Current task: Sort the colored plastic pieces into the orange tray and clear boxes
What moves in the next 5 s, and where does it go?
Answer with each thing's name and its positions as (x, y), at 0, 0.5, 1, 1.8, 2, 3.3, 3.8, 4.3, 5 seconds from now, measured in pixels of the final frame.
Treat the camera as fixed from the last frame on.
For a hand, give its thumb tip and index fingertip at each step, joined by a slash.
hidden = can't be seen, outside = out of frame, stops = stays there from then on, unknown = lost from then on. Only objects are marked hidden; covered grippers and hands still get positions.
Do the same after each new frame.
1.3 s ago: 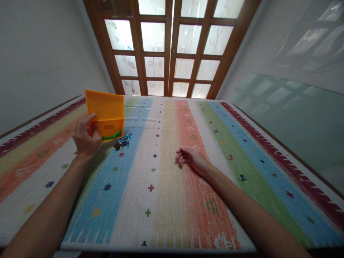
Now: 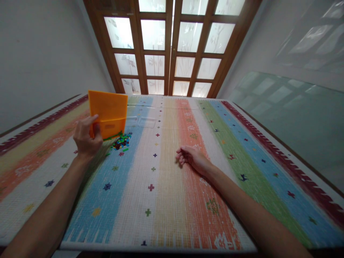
orange hinged plastic tray: (109, 115) (114, 117) (115, 116) (154, 137) (167, 151) (172, 153) (174, 147) (173, 132) (169, 121)
left hand: (99, 125)/(97, 116) (103, 126)/(104, 119) (102, 127)/(105, 122) (142, 141)/(140, 131) (155, 154)/(155, 143) (133, 142)/(121, 132) (132, 140)/(125, 131) (134, 140)/(126, 131) (131, 138)/(132, 136)
right hand: (179, 148)/(177, 153) (179, 148)/(177, 153) (179, 148)/(177, 154) (172, 170)/(171, 169) (163, 182)/(169, 183) (169, 173)/(175, 180) (170, 163)/(177, 170) (174, 145)/(175, 149) (170, 131)/(169, 134)

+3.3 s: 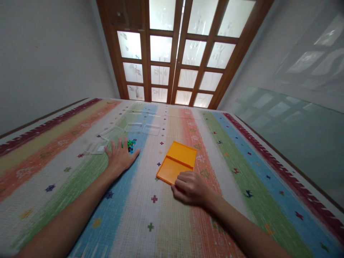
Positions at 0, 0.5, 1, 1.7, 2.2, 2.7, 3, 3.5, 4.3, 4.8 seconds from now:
orange hinged plastic tray: (177, 163) (179, 157) (178, 141) (174, 130) stops
left hand: (137, 149)/(125, 138) (136, 147)/(130, 138) (138, 147)/(131, 138) (135, 145)/(136, 143) (137, 145)/(139, 143) (138, 146)/(139, 145) (137, 146)/(137, 139) (137, 145)/(138, 144) (139, 147)/(138, 140) (140, 144)/(141, 141)
right hand: (174, 184)/(180, 193) (174, 174)/(181, 181) (177, 155)/(179, 159) (174, 140)/(173, 143) (174, 140)/(173, 142) (175, 140)/(173, 142) (174, 140)/(173, 142) (181, 142)/(177, 145) (179, 143)/(174, 139) (192, 166)/(185, 163)

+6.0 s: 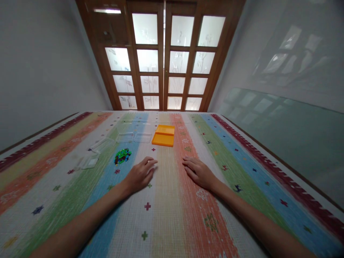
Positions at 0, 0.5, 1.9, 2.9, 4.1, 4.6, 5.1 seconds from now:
left hand: (153, 168)/(158, 163) (154, 171)/(157, 170) (158, 187)/(162, 167) stops
right hand: (186, 168)/(181, 166) (187, 169)/(181, 164) (179, 183)/(173, 168) stops

